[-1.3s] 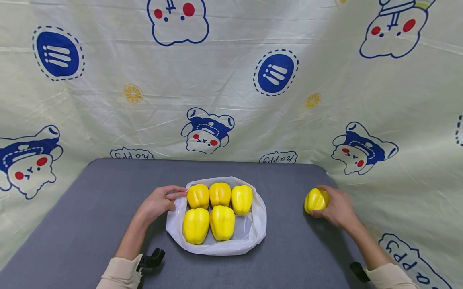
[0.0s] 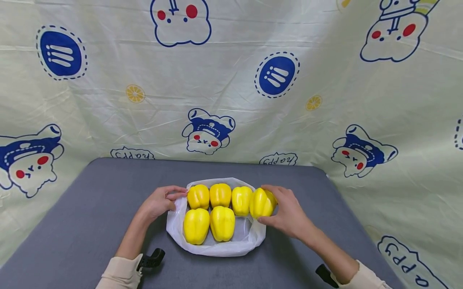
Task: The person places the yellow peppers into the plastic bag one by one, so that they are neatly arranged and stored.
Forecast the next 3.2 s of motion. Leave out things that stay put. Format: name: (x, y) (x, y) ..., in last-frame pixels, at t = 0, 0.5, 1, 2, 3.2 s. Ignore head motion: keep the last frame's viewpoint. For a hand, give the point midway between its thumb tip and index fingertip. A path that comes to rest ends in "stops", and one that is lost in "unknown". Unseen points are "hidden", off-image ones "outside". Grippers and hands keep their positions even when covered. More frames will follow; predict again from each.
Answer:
yellow bell pepper: (262, 204) (250, 208) (247, 221) (246, 231) (244, 231)
right hand: (268, 202) (257, 208) (254, 220) (250, 230) (247, 229)

